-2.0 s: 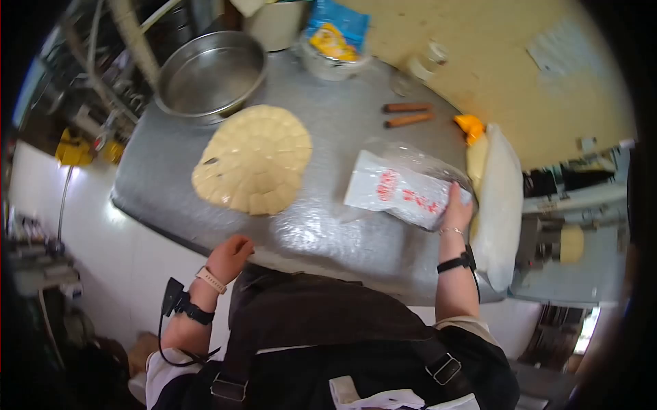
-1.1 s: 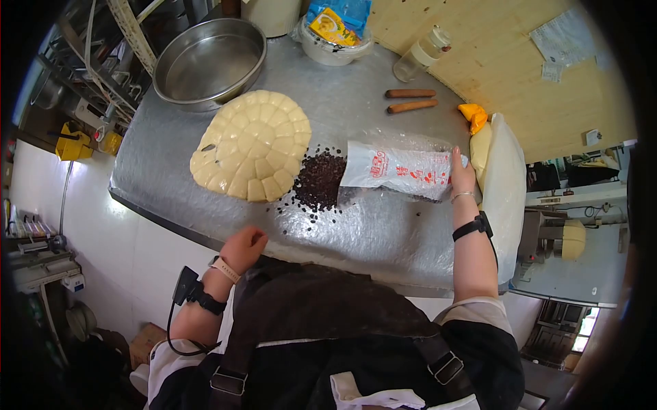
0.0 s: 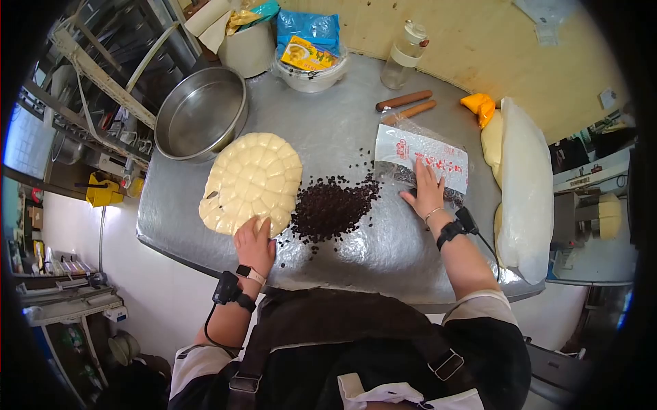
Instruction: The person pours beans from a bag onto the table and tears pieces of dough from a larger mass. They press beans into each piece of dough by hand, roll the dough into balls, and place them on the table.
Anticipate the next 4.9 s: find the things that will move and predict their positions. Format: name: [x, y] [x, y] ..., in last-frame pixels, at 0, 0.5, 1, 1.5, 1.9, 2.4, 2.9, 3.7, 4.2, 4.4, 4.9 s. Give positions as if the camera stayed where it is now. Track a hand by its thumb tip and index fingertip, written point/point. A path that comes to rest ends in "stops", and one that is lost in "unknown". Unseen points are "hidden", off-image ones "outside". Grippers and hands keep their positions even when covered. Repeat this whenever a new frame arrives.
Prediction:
clear bean bag with white and red label: [421, 160] [400, 152] stops
small piece of dough: hidden hidden [257, 217] [390, 203] [354, 226] [349, 228] [334, 243] [332, 241] [305, 254] [262, 241] [214, 236]
left hand: [272, 241]/[268, 220] [264, 228]/[263, 216] [228, 242]/[234, 234] [238, 248]/[238, 238] [286, 258]/[278, 236] [346, 237]/[352, 219] [332, 247]/[347, 235] [333, 260]/[338, 231] [309, 263]/[315, 242] [263, 253]/[268, 235] [173, 229]/[191, 227]
right hand: [412, 183]/[415, 167] [392, 184]/[401, 157] [259, 233]/[250, 220] [384, 209]/[389, 200] [353, 237]/[348, 229] [349, 243]/[344, 232] [345, 248]/[336, 240] [336, 252]/[329, 241] [308, 261]/[296, 258] [277, 261]/[259, 255] [195, 235]/[188, 223]

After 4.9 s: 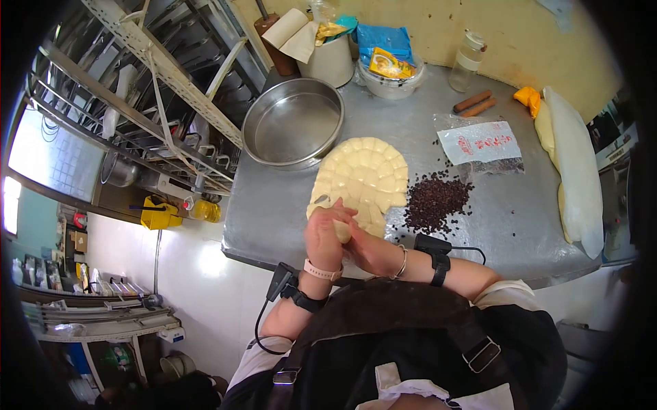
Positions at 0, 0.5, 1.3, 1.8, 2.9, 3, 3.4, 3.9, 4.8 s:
small piece of dough: [341, 230] [358, 211] [256, 214] [274, 211] stops
small piece of dough: hidden hidden hidden [377, 240] [475, 225] [458, 224] [465, 218] [462, 220] [463, 225]
left hand: [328, 214]/[344, 212] [360, 209]/[357, 188] [284, 220]/[277, 209] [373, 248]/[374, 222] [430, 232]/[432, 219] [419, 235]/[421, 224] [448, 234]/[446, 213] [469, 230]/[467, 211] [473, 222]/[477, 206]
right hand: [345, 221]/[325, 214] [358, 191]/[347, 192] [385, 219]/[391, 213] [376, 250]/[381, 239] [476, 230]/[480, 218] [467, 230]/[469, 222] [475, 218]/[468, 214] [476, 221]/[466, 226] [489, 219]/[478, 214]

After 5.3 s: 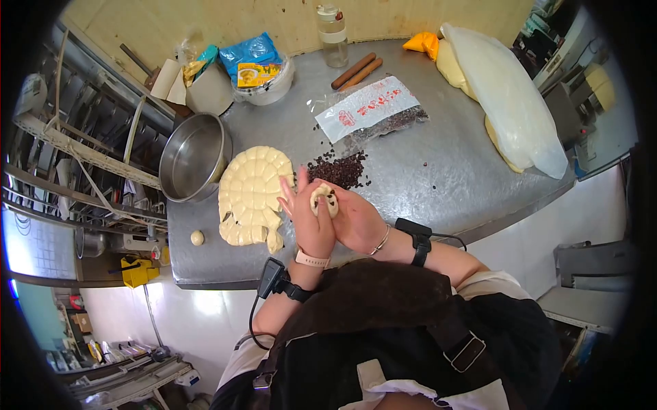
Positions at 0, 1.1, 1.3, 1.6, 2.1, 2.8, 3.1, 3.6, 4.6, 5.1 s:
small piece of dough: [324, 200] [320, 216] [311, 215] [316, 214] [263, 253] [209, 254] stops
small piece of dough: hidden hidden hidden hidden hidden [287, 263] [321, 211] [330, 211] [341, 197] [359, 204]
left hand: [322, 203]/[315, 176] [329, 208]/[326, 190] [297, 199]/[304, 192] [308, 216]/[302, 189] [250, 261]/[239, 240] [264, 244]/[258, 224] [271, 244]/[266, 226] [323, 209]/[329, 195] [331, 198]/[323, 164] [369, 210]/[367, 179]
right hand: [332, 189]/[314, 181] [331, 197]/[304, 196] [329, 190]/[297, 198] [309, 195]/[300, 200] [240, 252]/[239, 228] [286, 259]/[287, 255] [334, 215]/[327, 208] [341, 205]/[333, 202] [346, 191]/[331, 184] [363, 200]/[345, 198]

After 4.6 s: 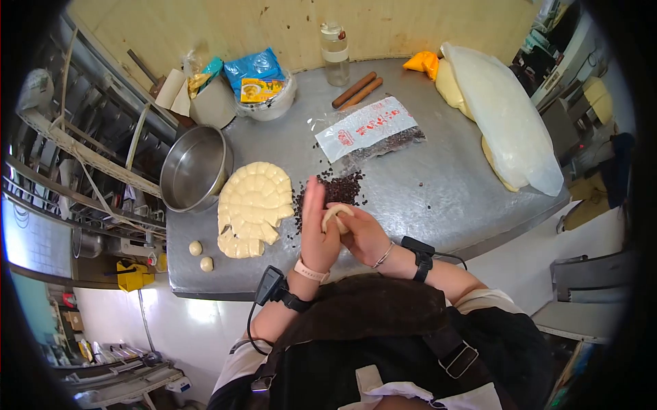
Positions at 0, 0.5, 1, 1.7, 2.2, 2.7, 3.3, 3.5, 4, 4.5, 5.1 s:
small piece of dough: [337, 216] [347, 223] [320, 231] [290, 234] [304, 240] [246, 246] [200, 249] stops
small piece of dough: hidden hidden hidden hidden hidden hidden [275, 264] [298, 265] [321, 223] [333, 219] [316, 218]
left hand: [326, 218]/[320, 185] [363, 230]/[361, 200] [311, 218]/[307, 197] [269, 232]/[264, 208] [282, 241]/[263, 224] [198, 249]/[183, 243] [261, 263]/[264, 263] [278, 261]/[283, 253] [292, 258]/[288, 243] [323, 214]/[332, 207] [312, 218]/[315, 199]
right hand: [341, 211]/[327, 204] [357, 220]/[340, 218] [333, 223]/[311, 221] [278, 214]/[262, 220] [279, 230]/[273, 233] [315, 225]/[319, 201] [307, 253]/[302, 244] [290, 253]/[282, 254] [331, 228]/[319, 221] [329, 215]/[323, 212] [320, 204]/[303, 209]

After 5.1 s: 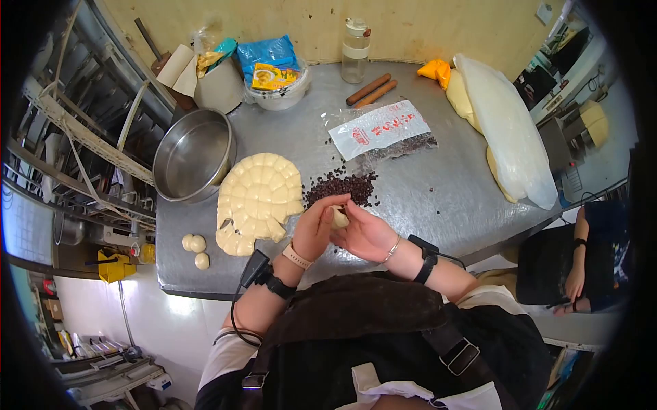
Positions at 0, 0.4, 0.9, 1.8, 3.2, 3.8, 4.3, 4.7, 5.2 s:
small piece of dough: [338, 217] [332, 208] [334, 219] [306, 227] [214, 270] stops
small piece of dough: hidden hidden hidden hidden hidden [278, 263] [362, 224] [353, 211] [349, 219]
left hand: [340, 217]/[344, 196] [337, 214]/[321, 192] [331, 221]/[332, 195] [291, 215]/[301, 203] [256, 255]/[241, 241] [272, 264]/[283, 253] [304, 243]/[311, 239] [308, 238]/[313, 235] [343, 213]/[353, 206]
right hand: [349, 203]/[330, 207] [342, 203]/[331, 192] [337, 215]/[324, 197] [320, 226]/[308, 227] [331, 234]/[327, 221] [326, 243]/[316, 245] [360, 228]/[359, 227] [362, 218]/[354, 211] [351, 217]/[341, 212]

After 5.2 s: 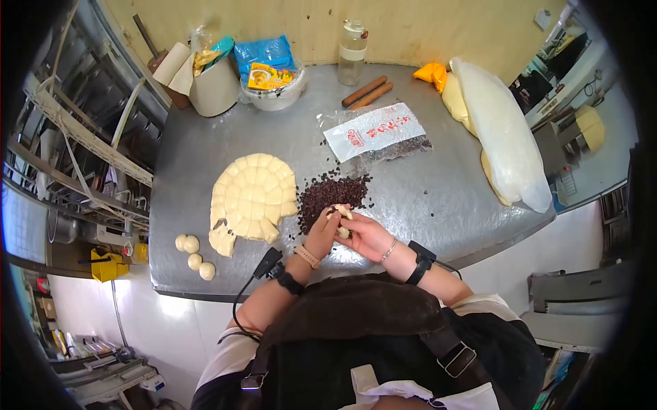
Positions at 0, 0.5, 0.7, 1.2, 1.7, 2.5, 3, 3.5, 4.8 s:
small piece of dough: [343, 220] [332, 221] [333, 219] [328, 222] [323, 230] [315, 242] [319, 242] [180, 206] [191, 208]
left hand: [337, 214]/[347, 208] [336, 228]/[335, 205] [328, 218]/[334, 206] [326, 223]/[327, 202] [332, 238]/[333, 213] [308, 226]/[314, 206] [311, 245]/[307, 237] [198, 210]/[189, 199] [235, 251]/[222, 239]
right hand: [345, 218]/[335, 213] [341, 214]/[324, 217] [333, 219]/[317, 216] [333, 220]/[319, 211] [340, 220]/[318, 227] [323, 229]/[307, 234] [322, 232]/[307, 233] [329, 232]/[334, 210] [364, 214]/[362, 207]

